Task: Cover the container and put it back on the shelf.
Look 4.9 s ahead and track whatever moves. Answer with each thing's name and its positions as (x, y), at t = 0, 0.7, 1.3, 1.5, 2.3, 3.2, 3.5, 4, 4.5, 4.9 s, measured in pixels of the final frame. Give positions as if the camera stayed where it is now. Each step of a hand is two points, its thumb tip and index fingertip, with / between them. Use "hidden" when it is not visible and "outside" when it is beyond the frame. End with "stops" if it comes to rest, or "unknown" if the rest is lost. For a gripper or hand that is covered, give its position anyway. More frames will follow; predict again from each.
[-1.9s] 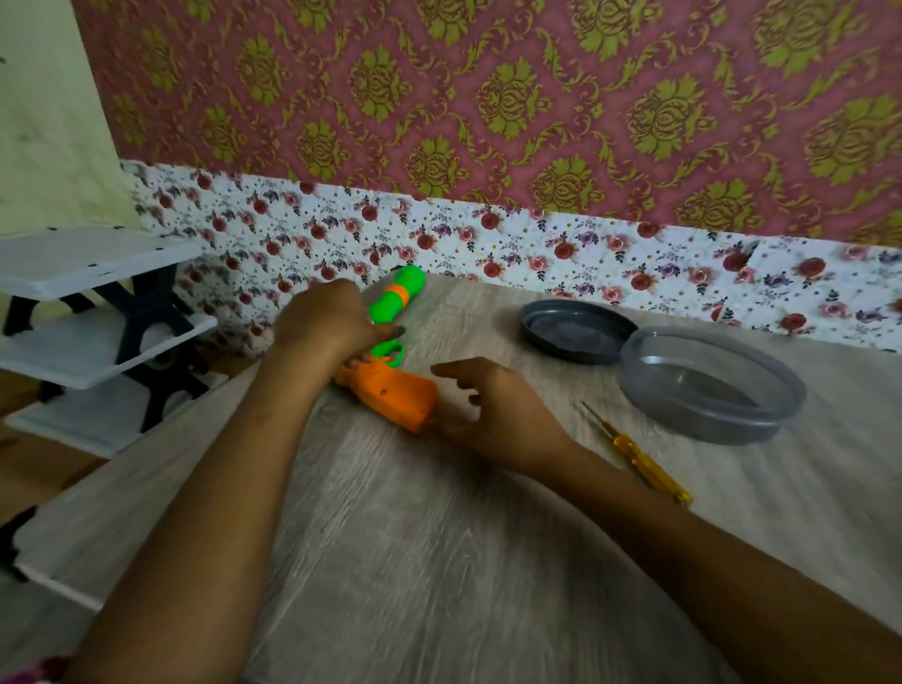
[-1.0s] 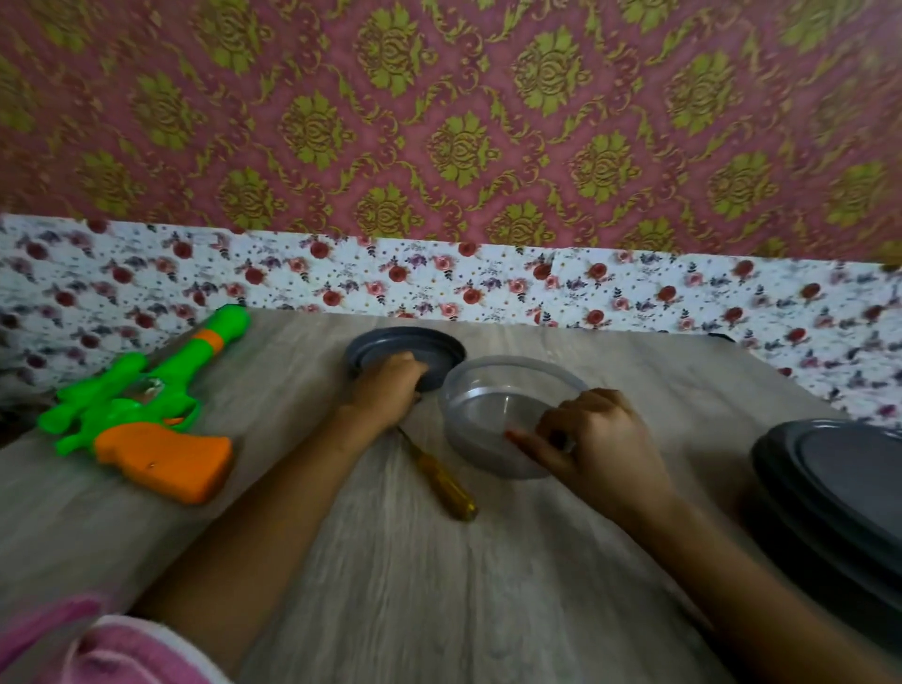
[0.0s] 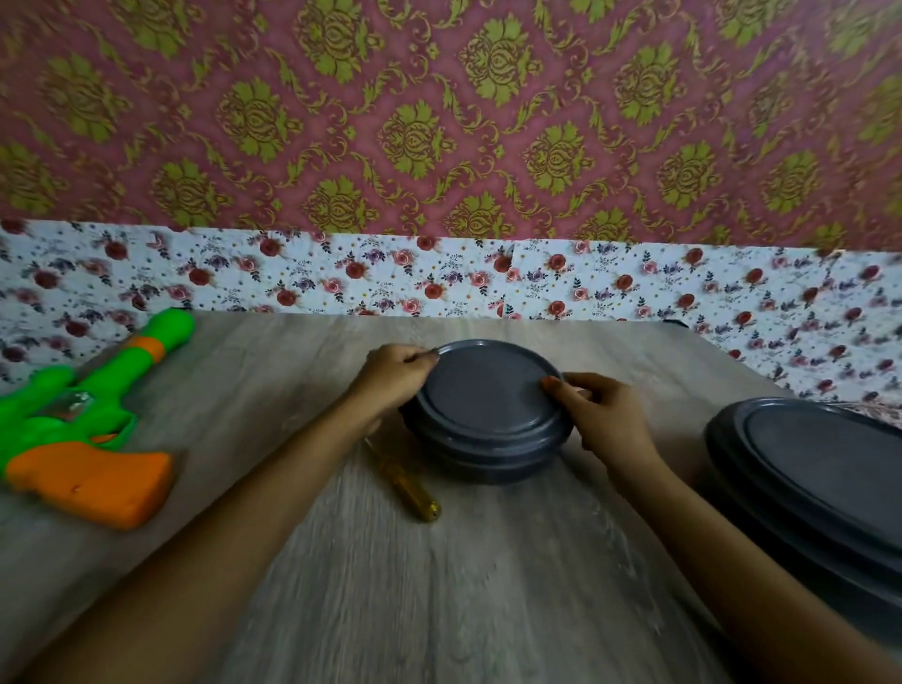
small dark grey lid: (488, 395) (506, 410) (499, 380) (494, 394) (494, 376) (697, 349) outside (893, 417) (637, 375) (499, 354)
small clear round container: (488, 448) (507, 471) (499, 440) (493, 453) (493, 436) (693, 429) (890, 477) (876, 483) (634, 435) (501, 413)
large round container with grey lid: (815, 501) (815, 501) (815, 501) (815, 501) (815, 501) (815, 501) (815, 501) (815, 501) (615, 480) (496, 460)
yellow screwdriver: (404, 484) (404, 484) (404, 484) (404, 484) (404, 484) (404, 484) (404, 484) (404, 484) (371, 454) (347, 433)
left hand: (436, 352)/(442, 359) (464, 342)/(467, 340) (449, 329)/(449, 339) (450, 330)/(461, 340) (436, 343)/(440, 354) (646, 362)/(615, 301) (893, 406)/(806, 330) (753, 418)/(701, 379) (444, 498)/(426, 493) (369, 475)/(355, 450)
right hand: (546, 374)/(550, 370) (552, 355)/(535, 368) (539, 367)/(538, 357) (540, 365)/(531, 359) (530, 377)/(536, 367) (820, 317)/(821, 280) outside outside (749, 439)/(722, 436) (590, 393)/(579, 431)

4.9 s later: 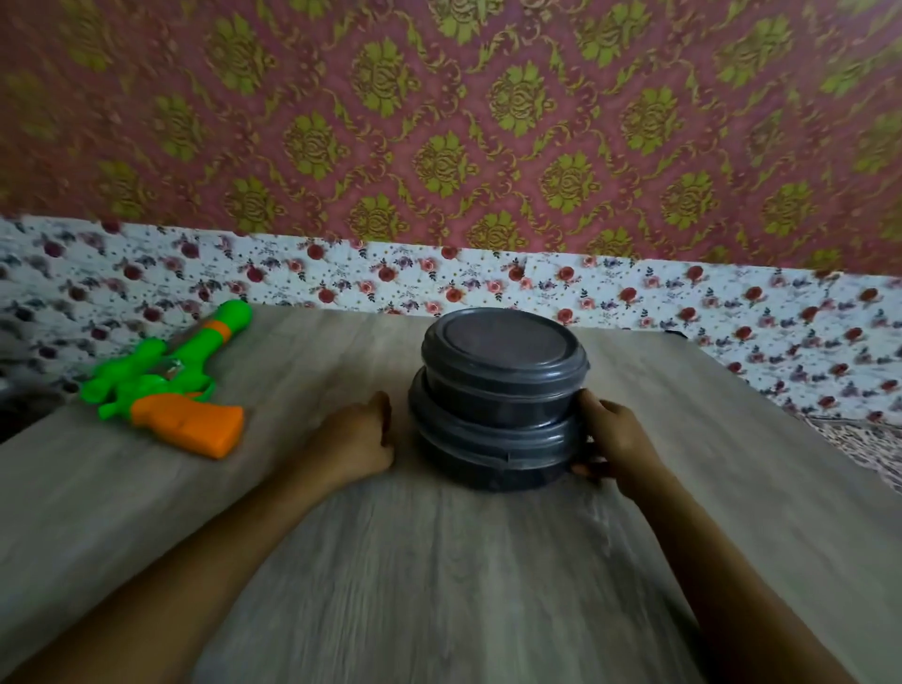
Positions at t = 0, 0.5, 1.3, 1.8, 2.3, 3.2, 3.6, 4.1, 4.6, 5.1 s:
small dark grey lid: (505, 347) (477, 342) (444, 246) (356, 203) outside outside outside outside outside outside
small clear round container: (503, 395) (475, 390) (446, 291) (358, 250) outside outside outside outside outside outside
large round container with grey lid: (499, 437) (468, 430) (429, 307) (329, 259) outside outside outside outside outside outside
yellow screwdriver: (380, 400) (356, 380) (301, 278) (168, 219) outside outside outside hidden hidden hidden
left hand: (395, 437)/(384, 417) (346, 395)/(349, 387) (298, 299)/(303, 282) (153, 238)/(165, 219) outside outside outside outside outside outside
right hand: (575, 380)/(566, 412) (530, 370)/(525, 391) (504, 255)/(489, 269) (413, 197)/(405, 223) outside outside outside outside outside outside

